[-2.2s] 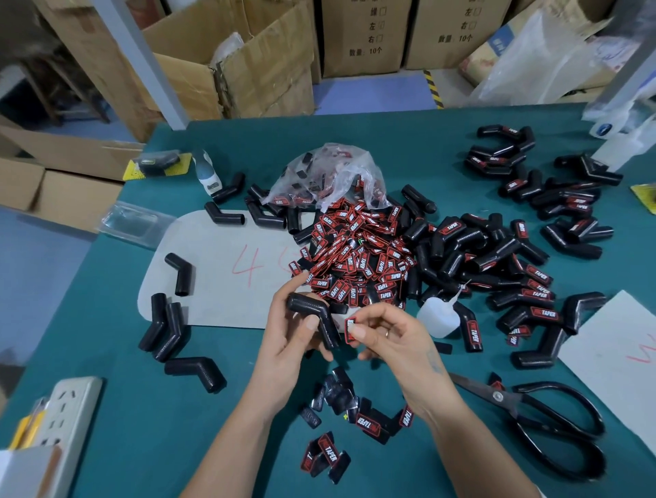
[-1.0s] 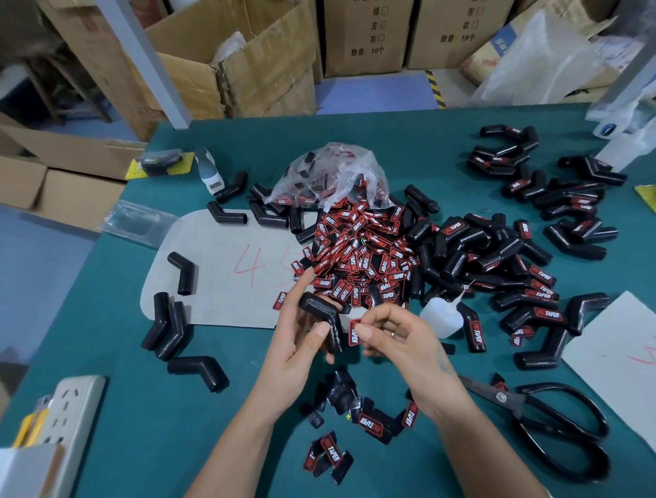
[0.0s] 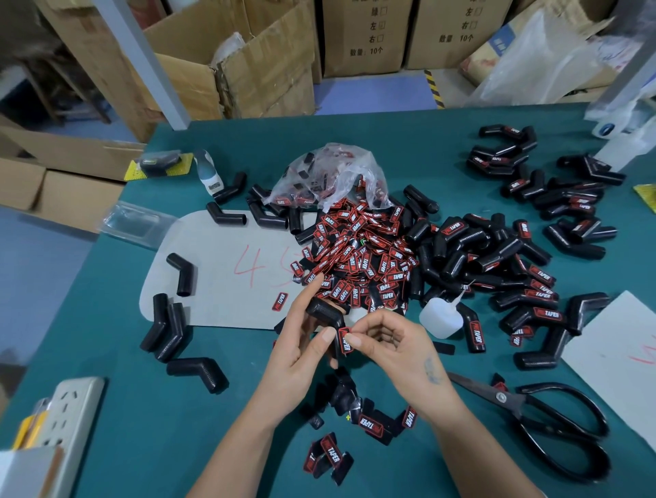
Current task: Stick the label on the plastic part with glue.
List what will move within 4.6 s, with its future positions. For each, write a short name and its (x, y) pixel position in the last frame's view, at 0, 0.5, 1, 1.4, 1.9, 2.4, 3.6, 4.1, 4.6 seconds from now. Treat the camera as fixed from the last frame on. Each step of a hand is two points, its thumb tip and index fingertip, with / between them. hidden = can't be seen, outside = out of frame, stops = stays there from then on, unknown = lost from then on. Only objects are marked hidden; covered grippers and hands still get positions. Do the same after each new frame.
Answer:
black angled plastic tube: (332, 317) (333, 317) (333, 317) (333, 317) (333, 317) (333, 317) (321, 314) (322, 304) (325, 307)
red and black TAPER label: (345, 341) (345, 342) (345, 341) (345, 341) (346, 341) (346, 341) (366, 323) (363, 320) (360, 322)
left hand: (333, 322)/(314, 278) (334, 321)/(314, 278) (334, 322)/(317, 277) (334, 323)/(316, 277) (335, 323)/(317, 278) (334, 322)/(318, 277) (321, 319)/(318, 299) (300, 308)/(315, 294) (316, 312)/(315, 287)
right hand: (347, 338)/(352, 334) (348, 339)/(353, 335) (348, 340)/(352, 337) (349, 339)/(355, 338) (347, 339)/(355, 338) (347, 339)/(354, 338) (367, 325)/(372, 322) stops

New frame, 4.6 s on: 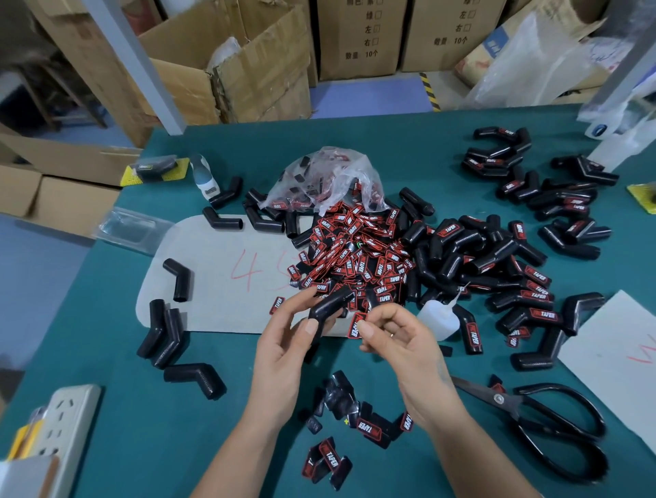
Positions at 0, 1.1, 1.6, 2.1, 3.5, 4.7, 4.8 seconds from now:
black angled plastic tube: (322, 311) (341, 320) (342, 319) (339, 318) (321, 321) (330, 325) (330, 325)
red and black TAPER label: (357, 325) (362, 318) (361, 318) (363, 318) (345, 342) (340, 347) (340, 347)
left hand: (312, 316)/(311, 291) (333, 337)/(341, 304) (336, 336)/(342, 305) (330, 334)/(337, 303) (314, 326)/(311, 288) (326, 333)/(324, 290) (327, 334)/(324, 291)
right hand: (361, 327)/(365, 326) (365, 322)/(363, 324) (364, 322)/(362, 325) (367, 321)/(366, 325) (345, 343)/(352, 337) (341, 350)/(357, 345) (342, 351)/(358, 345)

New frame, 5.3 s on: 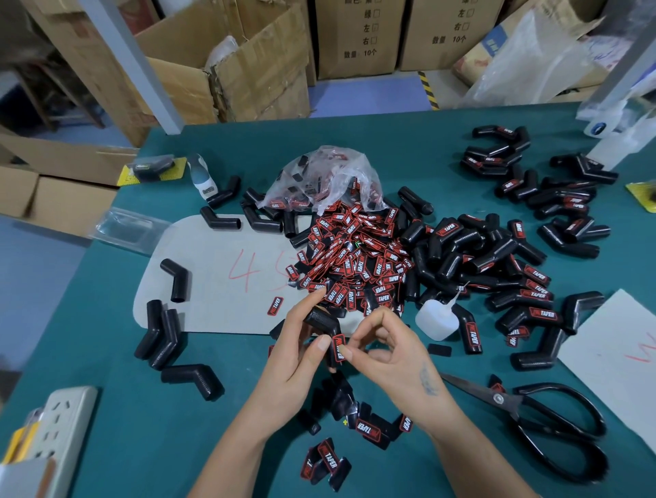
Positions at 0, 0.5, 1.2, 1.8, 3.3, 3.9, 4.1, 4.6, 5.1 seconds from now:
black angled plastic tube: (329, 324) (330, 325) (328, 323) (310, 316) (322, 322) (322, 325) (324, 326) stops
red and black TAPER label: (338, 347) (340, 347) (338, 344) (328, 323) (340, 323) (339, 326) (343, 329) stops
left hand: (325, 335)/(321, 290) (332, 338)/(323, 291) (331, 336)/(317, 287) (316, 322)/(298, 291) (322, 321)/(329, 300) (328, 324)/(330, 304) (332, 327)/(333, 306) (335, 334)/(334, 308) (331, 335)/(322, 326)
right hand: (341, 351)/(356, 345) (342, 351)/(358, 342) (342, 345)/(357, 337) (333, 344)/(339, 327) (353, 327)/(341, 327) (346, 332)/(340, 330) (341, 337)/(338, 337) (341, 340)/(336, 333) (346, 333)/(338, 328)

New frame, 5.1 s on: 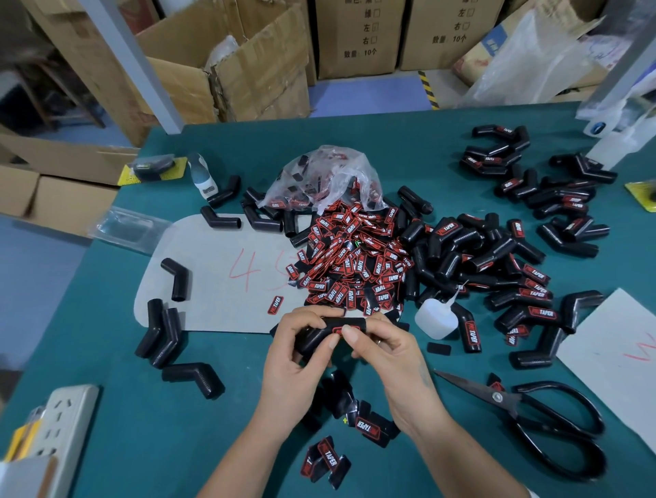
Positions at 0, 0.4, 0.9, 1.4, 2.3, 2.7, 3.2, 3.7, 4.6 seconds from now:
left hand: (331, 334)/(322, 324) (331, 334)/(338, 329) (333, 335)/(340, 326) (321, 326)/(328, 318) (330, 331)/(336, 321) stops
right hand: (345, 332)/(337, 326) (347, 328)/(336, 329) (355, 322)/(337, 330) (370, 316)/(364, 317) (350, 331)/(346, 319) (349, 331)/(345, 318) (347, 334)/(343, 319) (347, 332)/(344, 319) (350, 330)/(345, 318)

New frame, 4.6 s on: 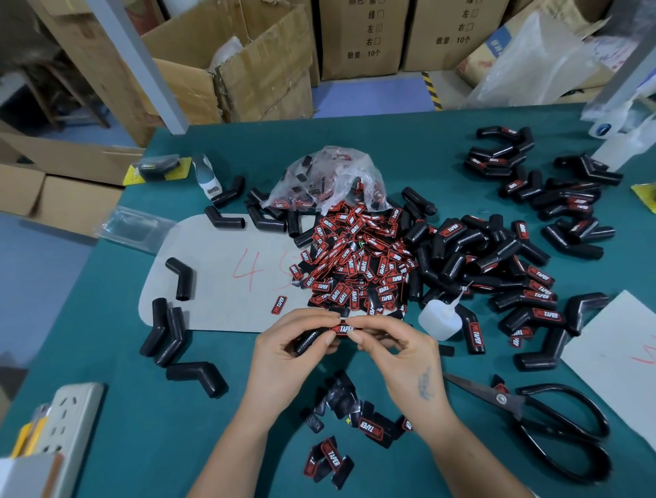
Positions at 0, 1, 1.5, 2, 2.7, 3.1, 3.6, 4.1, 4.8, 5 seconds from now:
right hand: (354, 330)/(349, 318) (349, 335)/(346, 322) (352, 333)/(349, 319) (352, 331)/(340, 321) (353, 334)/(346, 326) (350, 332)/(354, 308) stops

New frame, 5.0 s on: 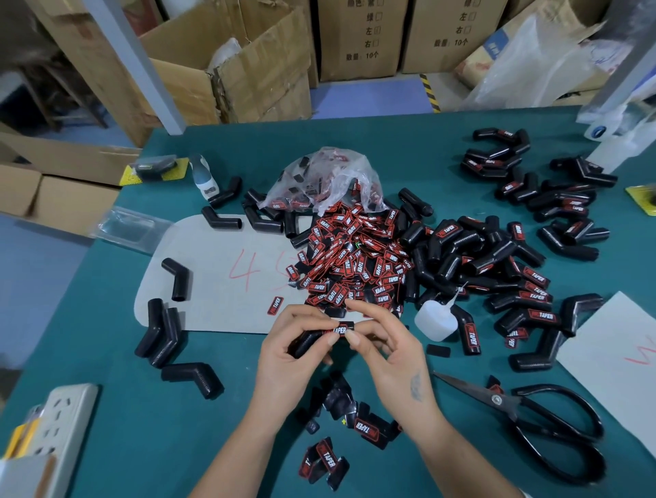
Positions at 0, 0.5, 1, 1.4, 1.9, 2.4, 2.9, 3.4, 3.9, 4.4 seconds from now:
left hand: (334, 332)/(336, 323) (336, 334)/(340, 325) (328, 334)/(339, 320) (329, 335)/(341, 320) (329, 334)/(323, 295) (333, 334)/(324, 297) (327, 330)/(324, 308) (325, 327)/(332, 320) (328, 330)/(333, 318) (333, 336)/(335, 326)
right hand: (348, 332)/(348, 304) (347, 331)/(348, 306) (351, 328)/(350, 305) (343, 334)/(351, 301) (345, 334)/(353, 294) (348, 329)/(355, 290) (338, 336)/(344, 296) (352, 325)/(350, 297) (345, 331)/(343, 318) (342, 334)/(341, 321)

